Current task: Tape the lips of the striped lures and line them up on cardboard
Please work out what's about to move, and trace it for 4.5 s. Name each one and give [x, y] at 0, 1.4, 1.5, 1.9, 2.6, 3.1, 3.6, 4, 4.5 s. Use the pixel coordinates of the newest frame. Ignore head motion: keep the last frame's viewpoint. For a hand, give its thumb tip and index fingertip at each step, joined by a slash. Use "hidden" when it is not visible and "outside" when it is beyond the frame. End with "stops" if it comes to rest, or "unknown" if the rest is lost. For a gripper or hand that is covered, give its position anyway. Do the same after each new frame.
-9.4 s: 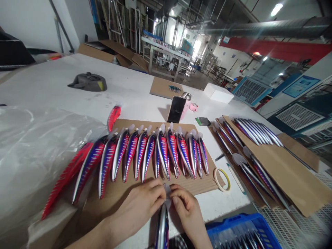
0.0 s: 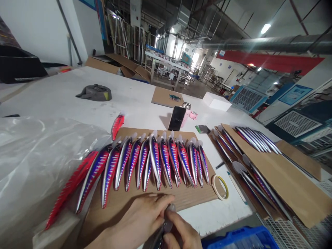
purple and red striped lure: [162, 234] [165, 244] stops
left hand: [157, 215]/[176, 205] [163, 217]/[180, 202] [163, 217]/[179, 204] [166, 214]/[167, 222] [164, 216]/[166, 225] [163, 217]/[166, 225] stops
right hand: [167, 234]/[166, 211] [177, 224]/[169, 227] [178, 225]/[171, 228] [180, 226]/[172, 226] [178, 226]/[170, 225] [177, 225]/[170, 225] [178, 226]/[171, 228] [175, 224]/[172, 223] [175, 220]/[171, 224]

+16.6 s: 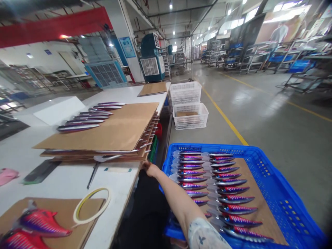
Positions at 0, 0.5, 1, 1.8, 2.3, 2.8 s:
roll of yellowish tape: [92, 205] [92, 205] [92, 205] [95, 209] outside outside

